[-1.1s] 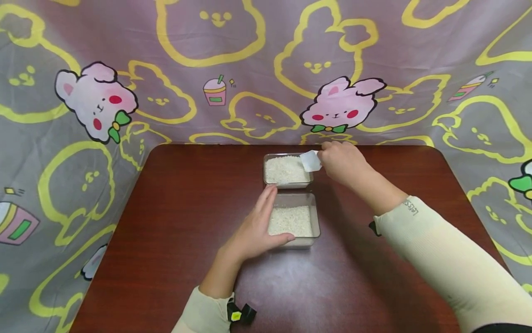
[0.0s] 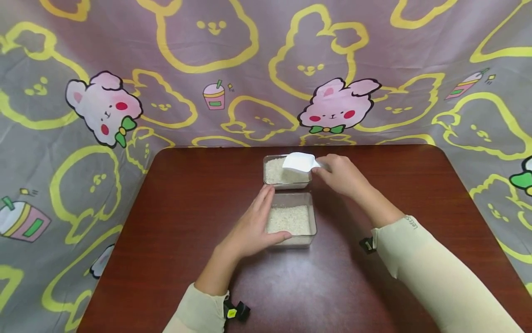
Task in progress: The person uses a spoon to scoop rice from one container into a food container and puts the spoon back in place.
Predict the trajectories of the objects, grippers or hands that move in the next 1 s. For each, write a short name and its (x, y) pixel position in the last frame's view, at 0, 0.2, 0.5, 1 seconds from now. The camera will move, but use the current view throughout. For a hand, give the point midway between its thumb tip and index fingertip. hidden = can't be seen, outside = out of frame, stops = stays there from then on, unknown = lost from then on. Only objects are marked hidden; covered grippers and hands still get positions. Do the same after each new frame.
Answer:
white plastic scoop: (303, 163) (303, 167) (302, 198) (282, 213)
right hand: (313, 168) (316, 173) (316, 201) (295, 217)

